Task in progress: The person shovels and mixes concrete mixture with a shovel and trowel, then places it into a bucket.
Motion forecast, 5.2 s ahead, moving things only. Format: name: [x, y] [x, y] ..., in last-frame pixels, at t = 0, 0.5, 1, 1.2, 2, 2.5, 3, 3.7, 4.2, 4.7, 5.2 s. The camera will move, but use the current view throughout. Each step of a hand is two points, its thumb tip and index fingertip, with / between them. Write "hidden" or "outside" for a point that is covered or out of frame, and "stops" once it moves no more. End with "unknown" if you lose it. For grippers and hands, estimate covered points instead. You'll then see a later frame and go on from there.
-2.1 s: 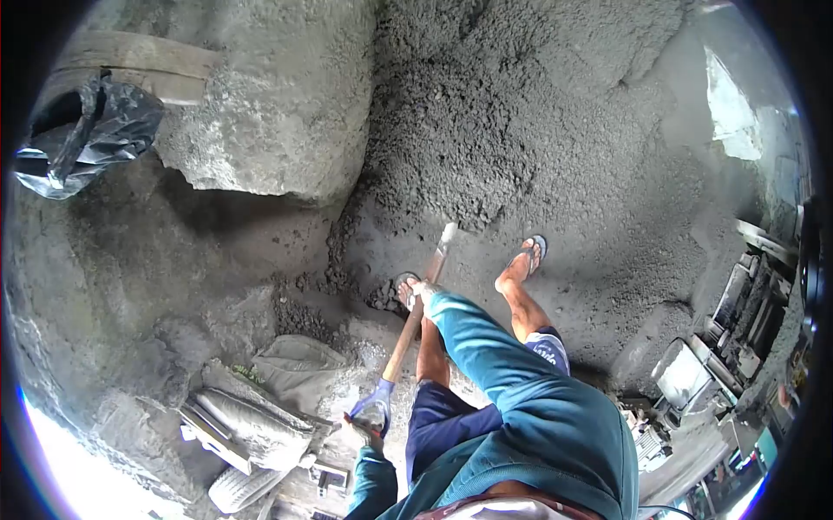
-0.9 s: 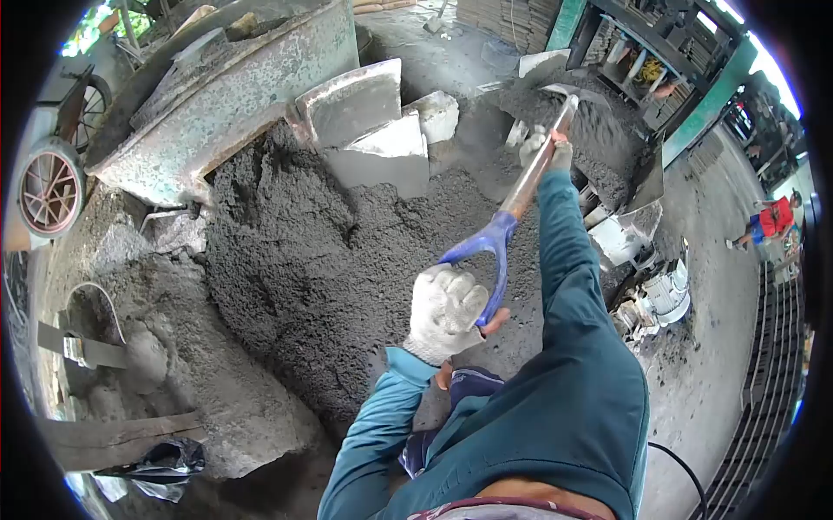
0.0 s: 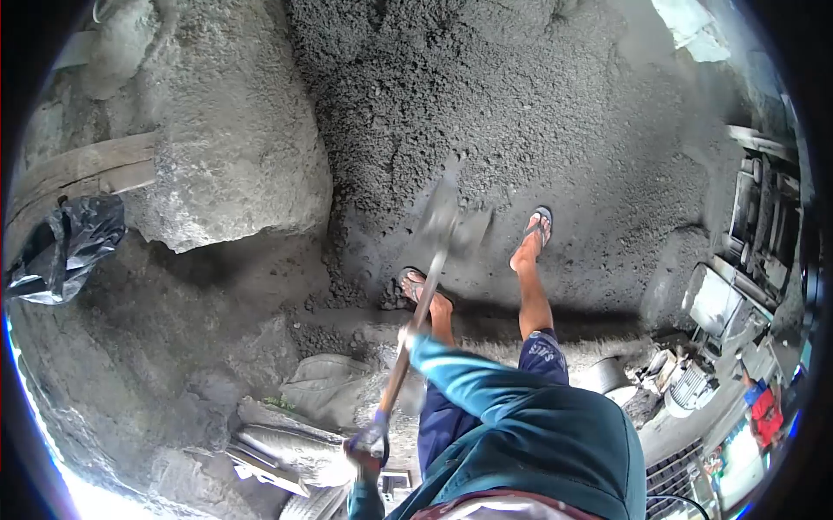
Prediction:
shovel with wooden shaft and blue D-handle: [418, 318] [489, 260] hidden hidden [707, 332] [448, 344] [539, 272] hidden hidden hidden hidden
left hand: [345, 438]/[358, 441] [397, 380]/[407, 386] [652, 456]/[626, 428] unknown
right hand: [432, 295]/[435, 300] [476, 254]/[479, 254] unknown

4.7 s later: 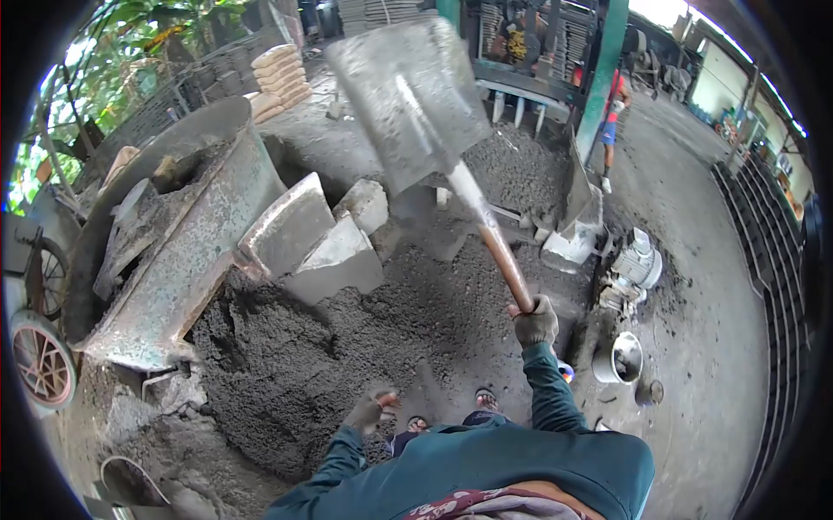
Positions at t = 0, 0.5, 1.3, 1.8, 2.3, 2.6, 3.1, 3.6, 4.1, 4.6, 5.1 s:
shovel with wooden shaft and blue D-handle: [501, 253] [496, 357] [588, 435] [561, 501] [556, 515] [549, 501] [496, 425] [460, 383] [455, 382] [459, 383] [492, 389]
flat metal trowel blade: hidden hidden hidden hidden hidden outside [610, 493] [543, 417] [561, 393] [580, 406] [527, 431]
left hand: [396, 392]/[400, 392] [509, 344]/[509, 341] [587, 446]/[588, 442] [537, 512]/[547, 506] outside [533, 513]/[535, 507] [488, 442]/[489, 435] [451, 399]/[456, 389] [445, 397]/[447, 392] [447, 398]/[451, 392] [483, 407]/[485, 403]
right hand: [512, 309]/[530, 303] [524, 409]/[542, 398] outside unknown

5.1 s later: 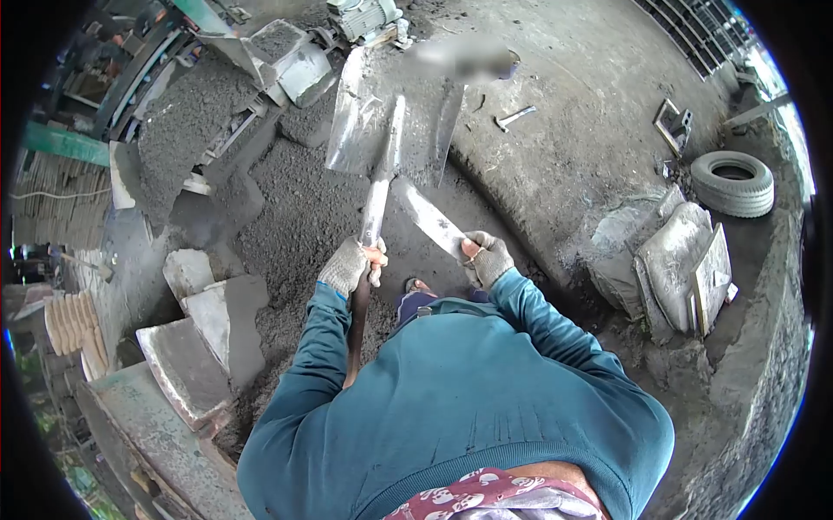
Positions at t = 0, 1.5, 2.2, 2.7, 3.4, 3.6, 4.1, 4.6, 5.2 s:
shovel with wooden shaft and blue D-handle: [368, 240] [423, 248] [487, 226] [389, 184] [300, 178] [284, 136] [220, 120] [251, 107] [307, 143]
flat metal trowel blade: [435, 222] [511, 230] [658, 244] hidden hidden hidden hidden hidden hidden
left hand: [384, 259]/[381, 254] [429, 261]/[418, 248] [488, 237]/[480, 226] [408, 182]/[391, 183] [272, 150]/[273, 159] [259, 116]/[263, 124] [210, 105]/[211, 110] [225, 84]/[226, 91] [299, 124]/[294, 124]
right hand: [467, 243]/[461, 243] [538, 240]/[534, 233] [646, 265]/[647, 263] [636, 252]/[633, 255] [531, 199]/[510, 214] [503, 151]/[483, 148] [347, 121]/[353, 113] [440, 135]/[444, 134] [520, 235]/[514, 238]

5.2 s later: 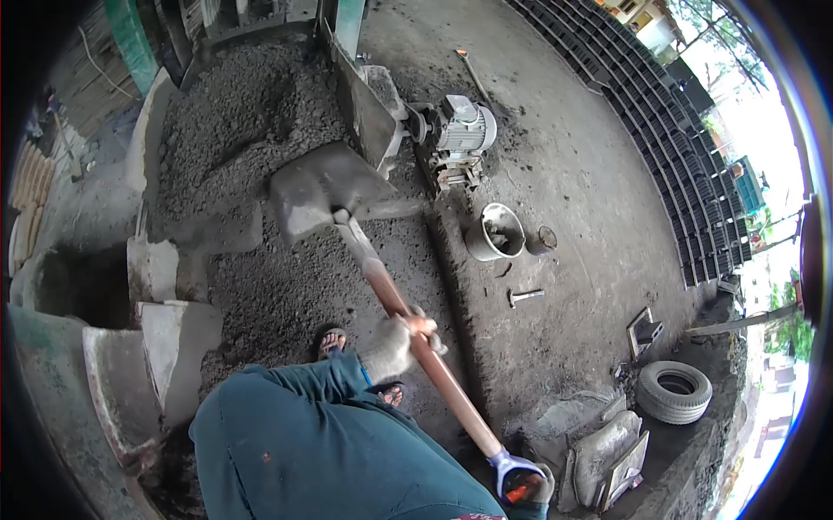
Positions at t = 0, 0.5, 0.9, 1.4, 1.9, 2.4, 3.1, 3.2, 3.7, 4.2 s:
shovel with wooden shaft and blue D-handle: [404, 316] [314, 184] [425, 236] [226, 202] [313, 136] [363, 376] [398, 480] [426, 503] outside outside
left hand: [427, 320]/[419, 313] [305, 113]/[306, 121] [358, 169]/[393, 190] [203, 194]/[262, 168] [265, 93]/[277, 101] [285, 380]/[297, 382] [377, 496]/[383, 494] [392, 515]/[396, 507] outside outside
right hand: [534, 467]/[527, 465] [412, 341]/[431, 308] [708, 415]/[728, 403] unknown

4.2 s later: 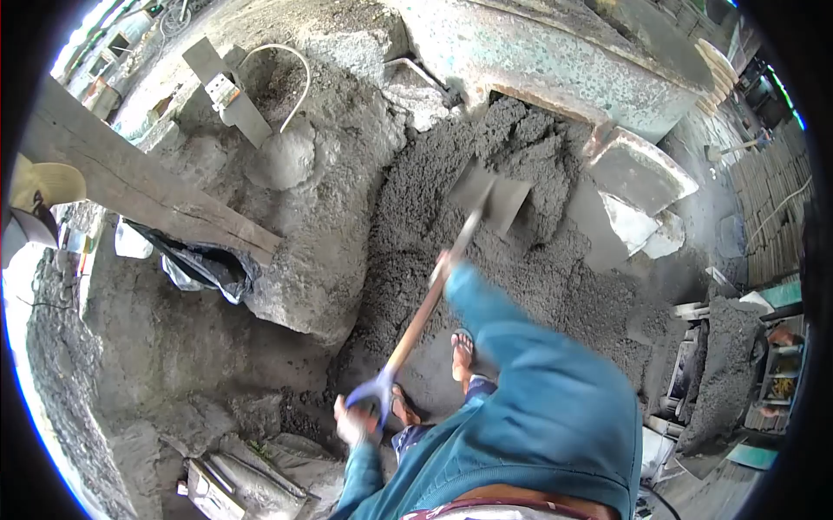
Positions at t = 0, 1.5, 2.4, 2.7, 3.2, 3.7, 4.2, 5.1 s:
shovel with wooden shaft and blue D-handle: [435, 292] [619, 332] [407, 314] [462, 326] [690, 299] [622, 341] [418, 320] [670, 314]
left hand: [336, 408]/[354, 403] [452, 346]/[467, 365] [335, 419]/[351, 428] [337, 409]/[349, 425] [608, 266]/[595, 266] [472, 309]/[477, 330] [326, 387]/[337, 393] [565, 263]/[564, 283]
right hand: [441, 260]/[440, 269] [661, 290]/[656, 291] [405, 296]/[402, 301] [454, 318]/[455, 321] [717, 288]/[715, 290] [649, 323]/[643, 323] [388, 331]/[389, 338] [691, 295]/[686, 300]

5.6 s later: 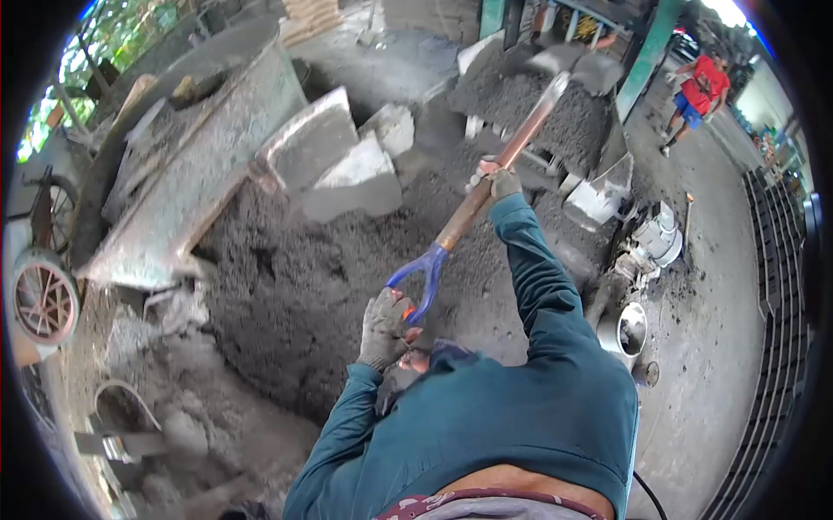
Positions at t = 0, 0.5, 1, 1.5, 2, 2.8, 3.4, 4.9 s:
shovel with wooden shaft and blue D-handle: [489, 185] [517, 281] [495, 330] [524, 263] [504, 206] [496, 187] [503, 182] [478, 215]
left hand: [417, 327]/[407, 304] [378, 448]/[384, 449] [469, 300]/[468, 308] [511, 236]/[509, 242] [509, 207]/[502, 210] [487, 191]/[483, 192] [498, 182]/[494, 190] [478, 218]/[477, 219]
right hand: [485, 159]/[489, 158] [529, 330]/[528, 325] [550, 362]/[552, 355] [603, 346]/[603, 344] [493, 264]/[495, 267] [483, 226]/[482, 231] [519, 218]/[517, 226] [520, 240]/[523, 241]

